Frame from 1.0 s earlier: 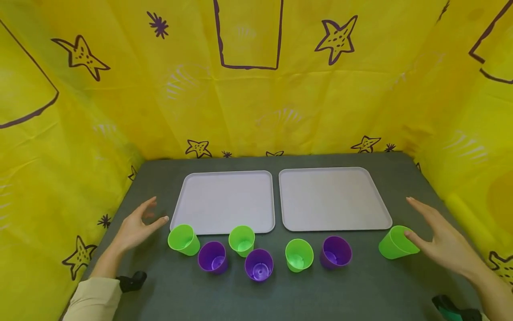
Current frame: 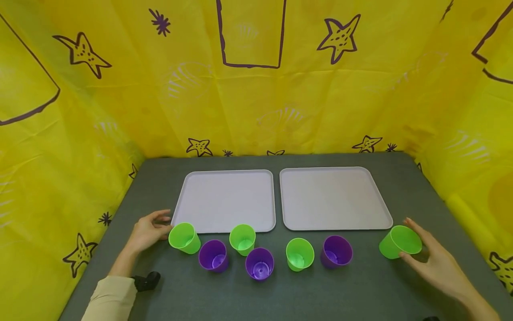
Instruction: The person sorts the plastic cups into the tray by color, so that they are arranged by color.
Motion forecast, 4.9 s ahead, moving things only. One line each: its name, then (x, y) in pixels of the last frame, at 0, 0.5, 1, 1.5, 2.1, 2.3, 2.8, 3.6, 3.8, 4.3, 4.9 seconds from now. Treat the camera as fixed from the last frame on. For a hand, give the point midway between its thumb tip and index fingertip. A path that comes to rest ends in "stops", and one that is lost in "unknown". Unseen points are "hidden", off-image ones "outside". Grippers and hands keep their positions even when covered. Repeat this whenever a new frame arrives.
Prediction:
green plastic cup: (400, 243) (400, 242) (399, 242) (387, 225) (361, 189) (350, 180) (320, 169) (267, 170) (254, 173) (232, 180) (216, 188)
right hand: (404, 239) (403, 239) (401, 238) (387, 222) (360, 187) (347, 178) (316, 166) (261, 166) (248, 169) (224, 176) (206, 184)

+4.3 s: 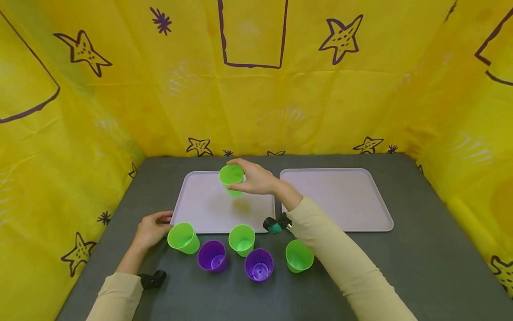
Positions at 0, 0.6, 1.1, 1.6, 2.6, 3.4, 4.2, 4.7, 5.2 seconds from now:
green plastic cup: (232, 180) (216, 188) (206, 193) (199, 197) (190, 191) stops
right hand: (224, 176) (206, 184) (197, 190) (191, 193) (184, 186) (180, 183) (166, 208) (168, 231) (171, 241)

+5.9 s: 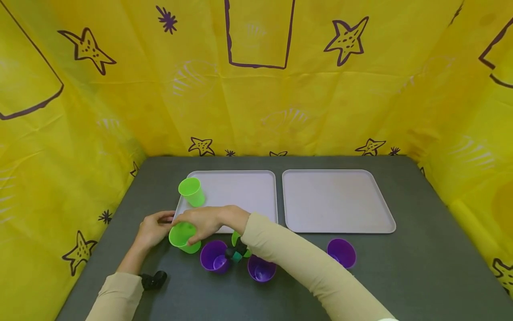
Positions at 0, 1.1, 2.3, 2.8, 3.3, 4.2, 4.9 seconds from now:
green plastic cup: (184, 237) (207, 202) (217, 192) stops
right hand: (175, 238) (198, 200) (209, 187) (208, 187) (207, 187) (213, 182) (226, 210)

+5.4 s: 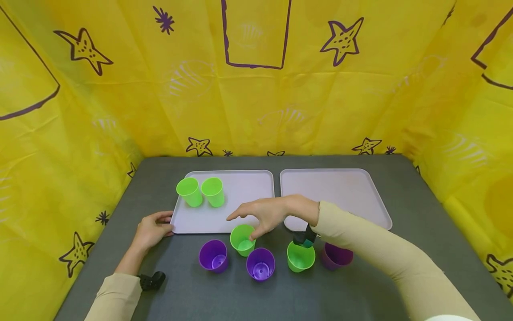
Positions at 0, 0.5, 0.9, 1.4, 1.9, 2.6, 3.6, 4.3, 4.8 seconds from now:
green plastic cup: (243, 240) (243, 240) (243, 240) (243, 239) (240, 236) (238, 213) (237, 196) (236, 192) (237, 191)
right hand: (235, 232) (237, 239) (237, 240) (236, 239) (233, 234) (233, 210) (231, 192) (230, 187) (230, 185)

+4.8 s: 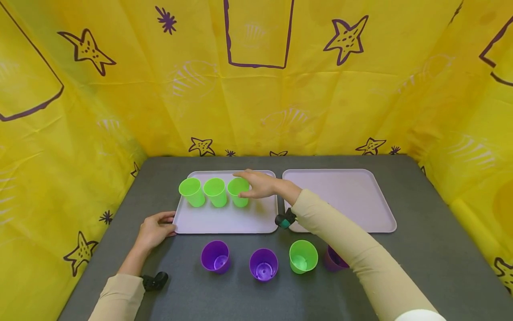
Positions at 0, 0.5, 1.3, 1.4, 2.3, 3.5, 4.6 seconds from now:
green plastic cup: (303, 257) (303, 257) (303, 257) (303, 257) (303, 257) (303, 257) (291, 215)
right hand: (232, 186) (238, 185) (256, 215) (262, 221) (301, 253) (301, 257) (289, 214)

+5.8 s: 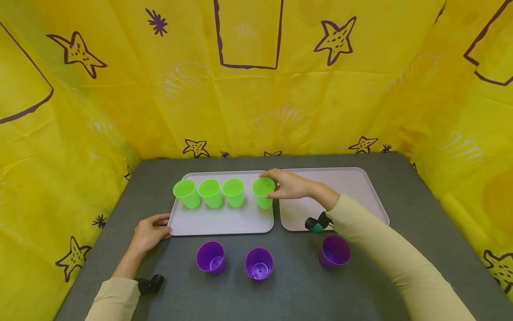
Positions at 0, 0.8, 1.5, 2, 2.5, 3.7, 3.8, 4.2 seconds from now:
right hand: (260, 188) (255, 187) (255, 188) (256, 185) (262, 184) (333, 184) (341, 184) (367, 189)

